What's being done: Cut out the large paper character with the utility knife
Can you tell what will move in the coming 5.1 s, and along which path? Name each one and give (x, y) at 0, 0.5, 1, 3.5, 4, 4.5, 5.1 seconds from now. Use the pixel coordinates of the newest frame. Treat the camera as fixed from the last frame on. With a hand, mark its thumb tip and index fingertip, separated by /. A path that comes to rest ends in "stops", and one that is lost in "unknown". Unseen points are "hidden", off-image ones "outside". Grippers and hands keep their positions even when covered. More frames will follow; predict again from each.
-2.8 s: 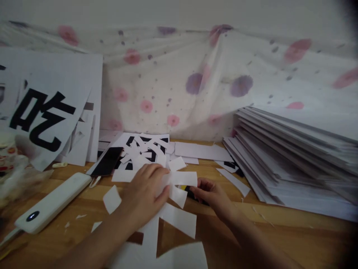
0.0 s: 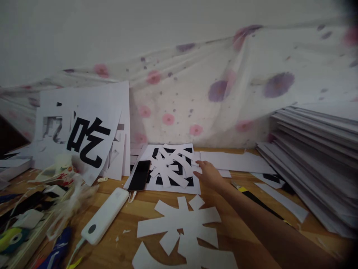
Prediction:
large white cut-out character: (187, 230) (187, 230) (187, 230) hidden hidden (193, 235) (195, 234)
white cut-out character: (172, 164) (169, 166) hidden (201, 179) (184, 153) (168, 165) (168, 165)
right hand: (195, 170)/(196, 164) (187, 168)/(190, 163) unknown

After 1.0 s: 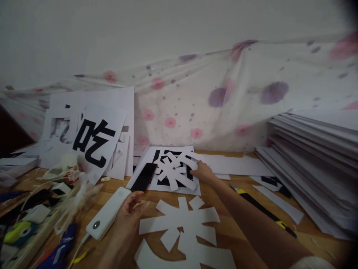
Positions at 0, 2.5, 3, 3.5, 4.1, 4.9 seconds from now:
white cut-out character: hidden (200, 179) (184, 155) (168, 166) stops
wide white rectangular board: (235, 165) (235, 165) (235, 165) (238, 165) (237, 159) (230, 204)

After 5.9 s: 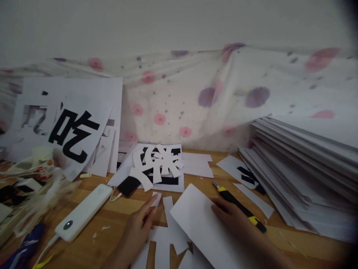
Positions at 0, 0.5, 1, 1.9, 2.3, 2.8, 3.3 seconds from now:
large white cut-out character: (163, 235) (170, 230) (176, 227) stops
wide white rectangular board: (213, 232) (212, 205) (234, 178) (237, 188) stops
long white strip: (193, 157) (193, 157) (193, 157) (191, 157) (191, 156) (190, 145) (189, 142)
left hand: (154, 208)/(156, 194) (154, 199)/(154, 181) (146, 196)/(149, 180) (146, 196)/(148, 179) (146, 197)/(149, 181) (151, 199)/(152, 183) (152, 201)/(152, 184)
right hand: (212, 205)/(206, 205) (219, 185)/(214, 179) (228, 150)/(225, 147) (196, 168)/(195, 162) (196, 163)/(196, 159) (199, 147)/(200, 143) (222, 144)/(226, 141)

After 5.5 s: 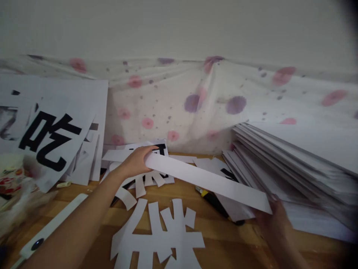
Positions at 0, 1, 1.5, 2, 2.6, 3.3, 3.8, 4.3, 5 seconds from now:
black and yellow utility knife: (217, 204) (206, 220) (195, 206) (194, 199) (191, 182) (176, 196) stops
long white strip: (207, 181) (177, 166) (181, 179) (177, 193) (168, 185) (172, 181) (176, 181) (176, 176) (179, 176)
left hand: (152, 167)/(158, 149) (154, 167)/(156, 150) (156, 184)/(161, 170) (154, 193)/(159, 183) (153, 187)/(157, 186) (156, 184)/(157, 178) (159, 185)/(159, 180) (159, 184)/(154, 181) (158, 182)/(151, 179)
right hand: (271, 195)/(250, 190) (208, 229)/(201, 212) (189, 196)/(189, 193) (184, 194)/(185, 189) (183, 179)/(183, 175) (171, 194)/(171, 192) (172, 197)/(173, 191) stops

